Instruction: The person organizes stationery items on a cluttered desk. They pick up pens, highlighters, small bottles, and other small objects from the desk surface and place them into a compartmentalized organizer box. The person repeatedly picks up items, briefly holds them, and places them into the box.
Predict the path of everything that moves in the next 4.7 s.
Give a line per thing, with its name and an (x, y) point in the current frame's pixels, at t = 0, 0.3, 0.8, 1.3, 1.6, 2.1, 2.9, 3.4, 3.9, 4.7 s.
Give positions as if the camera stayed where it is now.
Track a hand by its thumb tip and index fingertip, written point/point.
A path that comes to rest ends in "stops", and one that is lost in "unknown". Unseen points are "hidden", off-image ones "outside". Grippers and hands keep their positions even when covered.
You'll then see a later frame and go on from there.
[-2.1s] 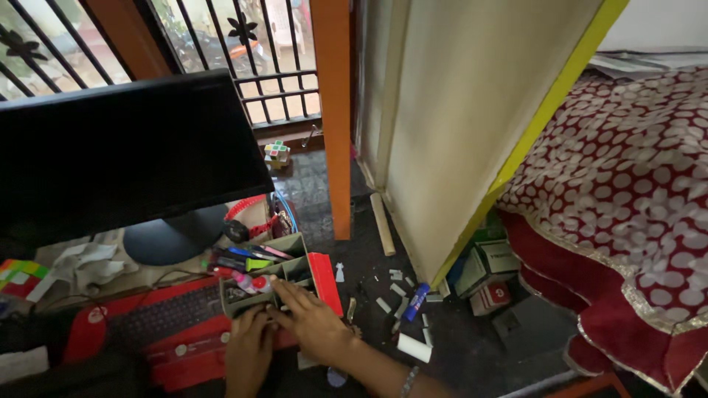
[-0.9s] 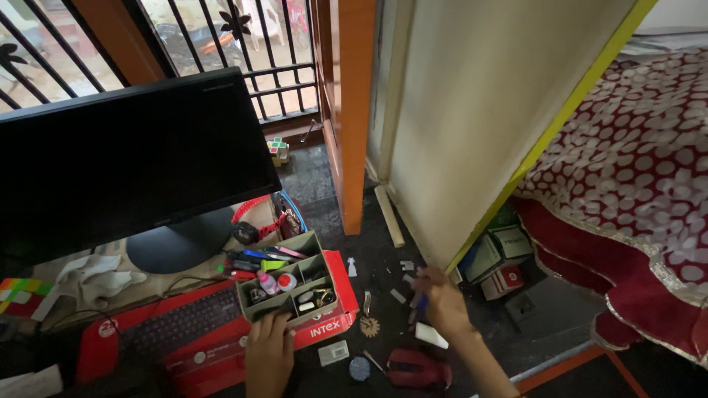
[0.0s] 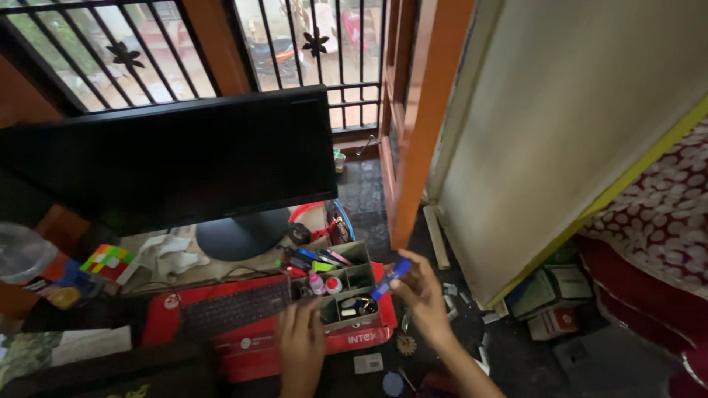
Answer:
blue glue stick: (391, 280) (364, 271) (355, 268) (354, 271) (346, 273) (305, 281) (300, 287) (306, 282) stops
left hand: (316, 314)/(317, 301) (331, 291)/(328, 270) (327, 286)/(321, 269) (309, 287)/(315, 271) (298, 294)/(290, 283) (299, 301)/(293, 299) (299, 302)/(288, 284) (293, 298)/(284, 279) (303, 301)/(298, 275) (305, 325)/(297, 298)
right hand: (392, 282)/(400, 252) (365, 274)/(373, 250) (358, 274)/(353, 248) (355, 279)/(351, 252) (347, 279)/(351, 253) (307, 287)/(301, 266) (306, 288)/(294, 275) (328, 279)/(313, 268) (350, 289)/(346, 272) (355, 310)/(338, 285)

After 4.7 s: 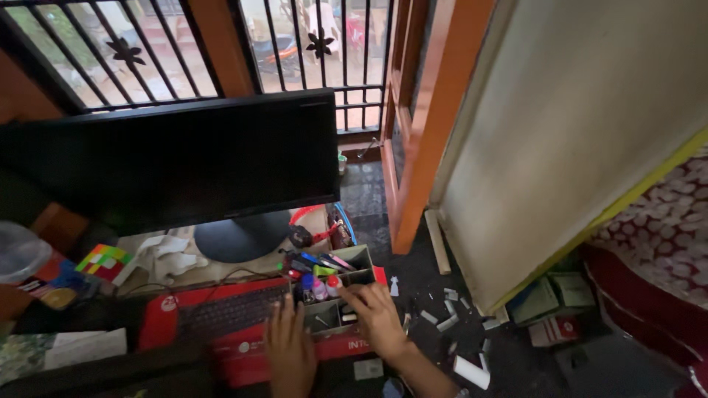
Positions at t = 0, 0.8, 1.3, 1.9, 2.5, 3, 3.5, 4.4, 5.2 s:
left hand: (307, 328)/(299, 302) (298, 338)/(301, 314) (300, 343)/(302, 314) (303, 343)/(305, 320) (316, 353)/(323, 329) (332, 368)/(341, 347) (336, 371)/(343, 350) (319, 363)/(315, 343) (345, 374)/(347, 355)
right hand: (357, 313)/(340, 288) (357, 317)/(342, 297) (433, 364)/(421, 357) (521, 326)/(505, 303) (459, 327)/(454, 322) (413, 292)/(413, 282) (407, 322)/(406, 305) (324, 333)/(318, 325) (330, 320)/(315, 311)

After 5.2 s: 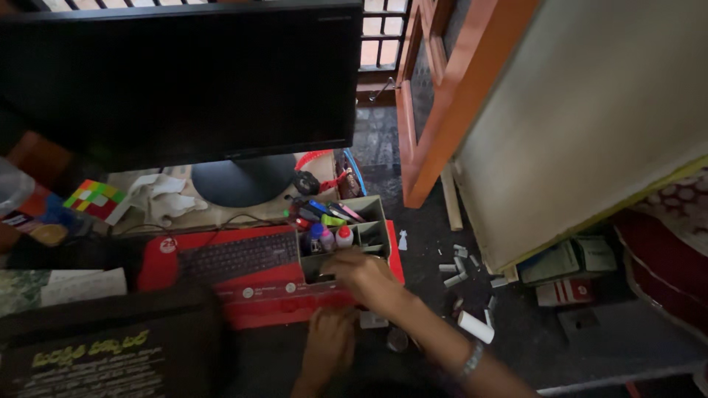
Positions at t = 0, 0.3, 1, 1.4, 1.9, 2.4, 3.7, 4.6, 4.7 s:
small round blue-grey container: (397, 341) (397, 341) (396, 346) (384, 327) (331, 269) stops
left hand: (351, 330)/(354, 314) (356, 334)/(360, 316) (354, 334)/(358, 316) (341, 324)/(343, 307) (319, 288)/(315, 272) (312, 284)/(310, 270) (323, 292)/(320, 269) stops
right hand: (341, 280)/(326, 270) (388, 307)/(386, 298) (395, 353)/(391, 323) (382, 328)/(383, 315) (340, 268)/(337, 254) (337, 274)/(333, 257) (358, 281)/(349, 273) (409, 310)/(416, 300) (409, 311)/(419, 300)

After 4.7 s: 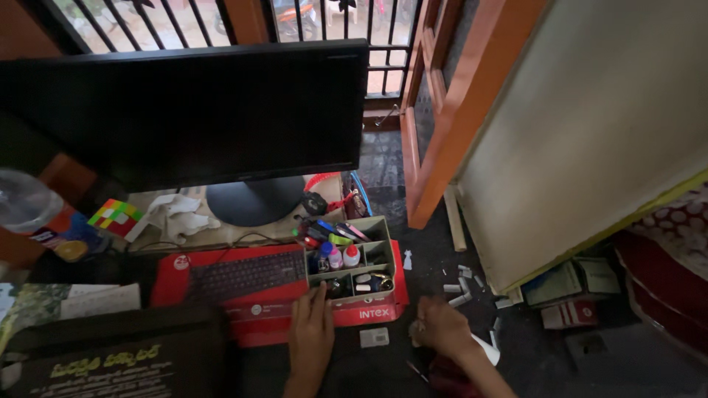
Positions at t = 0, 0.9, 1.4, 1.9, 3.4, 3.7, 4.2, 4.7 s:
gold toothed disc: (417, 329) (342, 283) (335, 287) (329, 291) (329, 285) stops
white roll: (487, 350) (487, 350) (487, 350) (487, 350) hidden (473, 339) (440, 285) (475, 229)
left hand: (329, 303)/(322, 283) (326, 305)/(317, 286) (325, 305)/(317, 287) (324, 304)/(313, 288) (347, 306)/(349, 291) (345, 307)/(349, 291) (346, 307)/(349, 291) (340, 316)/(347, 291)
right hand: (414, 325)/(424, 313) (346, 284)/(341, 273) (341, 283)/(339, 276) (339, 290)/(337, 280) (434, 312)/(432, 300) (475, 352)/(476, 327) (444, 294)/(454, 281) (473, 240)/(482, 234)

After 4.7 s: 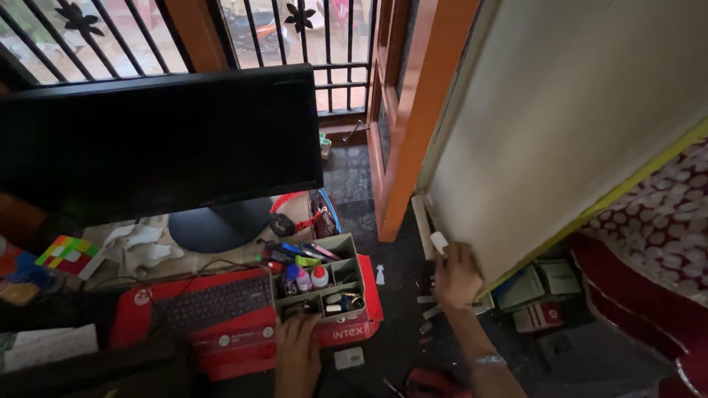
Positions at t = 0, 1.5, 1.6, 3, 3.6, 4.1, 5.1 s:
red computer mouse: (438, 386) (432, 389) (427, 377) (397, 343) stops
thin metal rod: (393, 388) (393, 388) (393, 388) (355, 334) (335, 313) (336, 253) hidden
left hand: (311, 342)/(318, 315) (367, 364)/(379, 345) (366, 366)/(376, 350) (327, 337)/(322, 328) (314, 330)/(309, 314) (306, 332)/(306, 316) (304, 331)/(306, 315)
right hand: (440, 254)/(448, 247) outside/(433, 357) outside/(428, 348) (363, 343)/(361, 319) (348, 306)/(345, 298) (343, 253)/(343, 246) (348, 283)/(335, 270)

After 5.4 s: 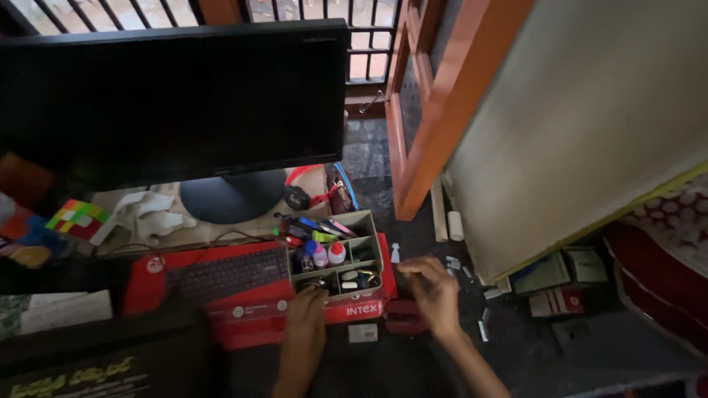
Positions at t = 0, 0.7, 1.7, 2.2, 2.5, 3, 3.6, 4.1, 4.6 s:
strip of staples: (483, 331) (483, 331) hidden hidden (474, 329) (410, 316) (378, 324) (358, 327) (346, 310)
strip of staples: (486, 315) (486, 315) (474, 302) (463, 304) (463, 304) (463, 304) (465, 305) (464, 302) (381, 258)
left hand: (320, 309)/(324, 292) (346, 323)/(343, 302) (368, 341)/(360, 314) (367, 340)/(361, 315) (367, 341)/(359, 317) (369, 313)/(384, 309) (360, 325)/(374, 318) (353, 322)/(357, 318) (342, 310)/(347, 303)
right hand: (407, 275)/(401, 267) (434, 323)/(430, 308) (468, 307)/(483, 288) (465, 323)/(476, 305) (469, 323)/(478, 307) (413, 324)/(425, 306) (465, 310)/(471, 299) (465, 311)/(468, 299) (390, 265)/(382, 257)

